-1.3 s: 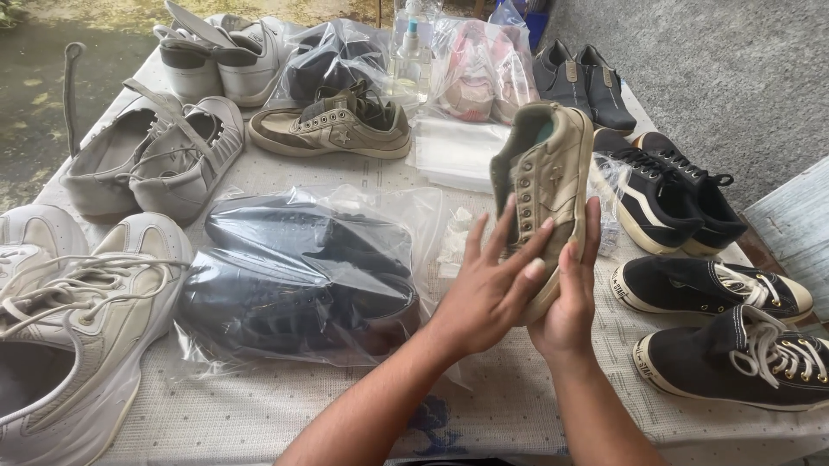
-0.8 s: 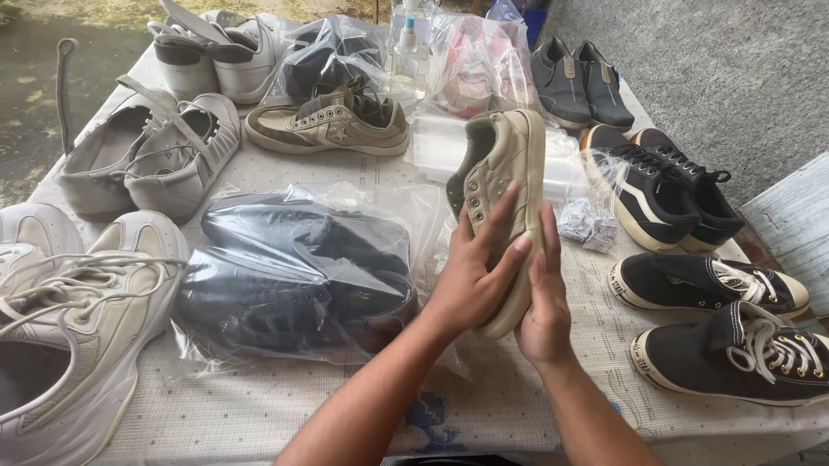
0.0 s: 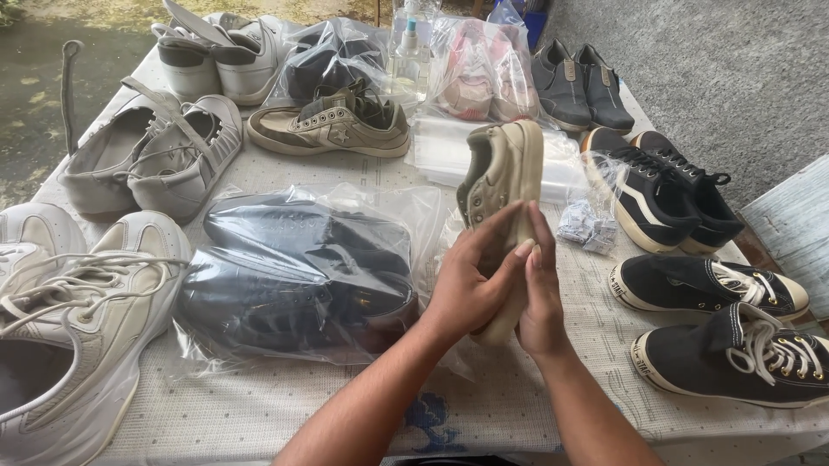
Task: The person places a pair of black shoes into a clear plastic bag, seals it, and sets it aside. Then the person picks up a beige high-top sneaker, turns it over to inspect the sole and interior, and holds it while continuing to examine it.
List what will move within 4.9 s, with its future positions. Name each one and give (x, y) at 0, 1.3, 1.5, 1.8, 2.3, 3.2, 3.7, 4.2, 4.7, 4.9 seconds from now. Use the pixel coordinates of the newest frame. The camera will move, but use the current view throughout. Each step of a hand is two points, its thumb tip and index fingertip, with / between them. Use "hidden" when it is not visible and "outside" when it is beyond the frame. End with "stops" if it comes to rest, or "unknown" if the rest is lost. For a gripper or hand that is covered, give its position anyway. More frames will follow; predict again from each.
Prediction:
beige laceless sneaker: (501, 220) (500, 235) (505, 245) (516, 263) (479, 210) (497, 208) (489, 200) (511, 218) (487, 236) (487, 251)
left hand: (533, 245)/(525, 198) (524, 238)/(513, 194) (529, 249)/(521, 209) (540, 266)/(542, 234) (476, 203)/(452, 162) (463, 184)/(406, 142) (439, 181)/(400, 146) (511, 274)/(474, 164) (520, 255)/(493, 228) (491, 244)/(474, 220)
right hand: (539, 254)/(536, 206) (531, 253)/(537, 206) (544, 240)/(542, 200) (552, 211)/(574, 172) (493, 266)/(505, 216) (604, 243)/(592, 217) (611, 233)/(580, 224) (592, 226)/(585, 205) (513, 244)/(505, 226) (496, 269)/(532, 196)

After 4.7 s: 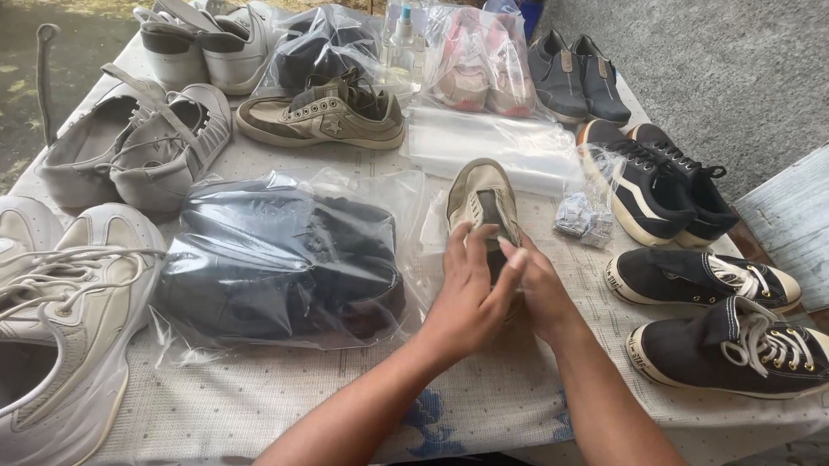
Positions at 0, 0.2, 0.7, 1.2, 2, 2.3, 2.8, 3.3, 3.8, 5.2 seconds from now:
beige laceless sneaker: (486, 233) (485, 248) (489, 252) (494, 265) (492, 270) (487, 269) (488, 270) (499, 252) (500, 227) (510, 221)
left hand: (520, 253)/(491, 225) (490, 241)/(472, 216) (460, 253)/(464, 203) (480, 220)/(475, 210) (484, 238)/(487, 201) (458, 262)/(471, 215) (493, 262)/(484, 221) (523, 313)/(462, 225) (479, 222)/(473, 187) (531, 249)/(462, 177)
right hand: (512, 241)/(504, 222) (494, 266)/(532, 192) (504, 181)/(497, 188) (521, 148)/(510, 158) (513, 226)/(510, 207) (503, 253)/(505, 236) (502, 287)/(495, 264) (503, 321)/(544, 238) (527, 242)/(509, 226) (511, 259)/(515, 222)

